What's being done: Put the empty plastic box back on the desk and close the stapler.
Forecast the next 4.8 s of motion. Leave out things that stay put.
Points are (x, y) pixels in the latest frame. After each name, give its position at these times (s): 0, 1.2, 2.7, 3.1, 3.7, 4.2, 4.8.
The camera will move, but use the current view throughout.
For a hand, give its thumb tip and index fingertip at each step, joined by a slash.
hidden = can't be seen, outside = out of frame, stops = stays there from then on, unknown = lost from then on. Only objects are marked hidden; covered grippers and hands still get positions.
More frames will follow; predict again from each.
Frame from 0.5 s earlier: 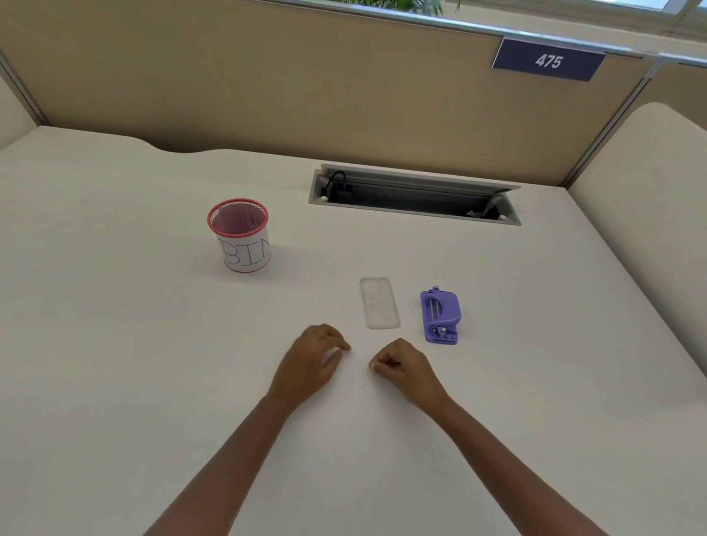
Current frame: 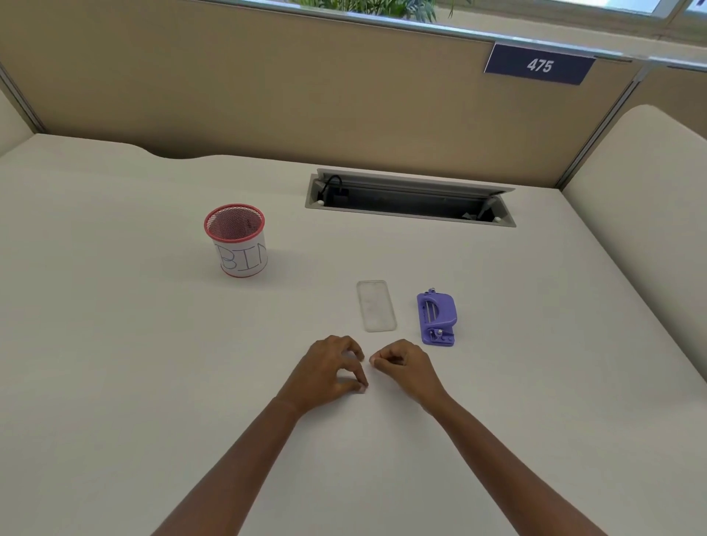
clear plastic tray: (376, 305) (376, 305) (349, 325) (348, 327) hidden hidden hidden
purple hole punch (stapler): (436, 317) (436, 317) (436, 317) (392, 314) (357, 325) (358, 325) (343, 320)
left hand: (366, 385)/(367, 383) (230, 209)/(224, 211) (327, 294)/(362, 290) (327, 296)/(361, 293) (335, 298)/(361, 294) (342, 299)/(361, 311) (323, 295)/(347, 300)
right hand: (373, 357)/(375, 359) (381, 327)/(376, 327) (447, 307)/(457, 299) (404, 308)/(400, 304) (366, 312)/(361, 307) (363, 315)/(362, 307) (370, 337)/(364, 333)

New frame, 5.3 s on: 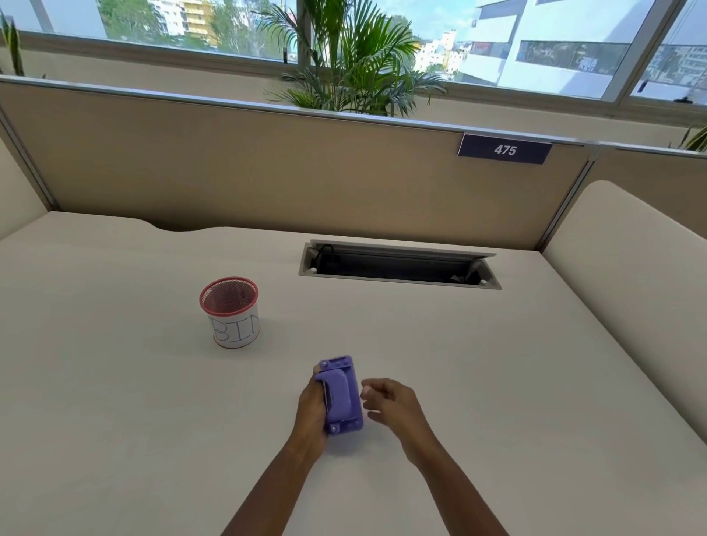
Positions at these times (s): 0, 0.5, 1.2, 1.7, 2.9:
purple hole punch (stapler): (339, 395) (356, 409) (370, 377) (385, 380) (437, 377)
left hand: (324, 368)/(340, 376) (340, 379)/(357, 388) (363, 390)/(378, 379) (373, 393)/(387, 392) (343, 383)/(326, 361)
right hand: (365, 392)/(357, 387) (373, 374)/(365, 373) (381, 377)/(372, 386) (397, 380)/(388, 391) (453, 380)/(446, 388)

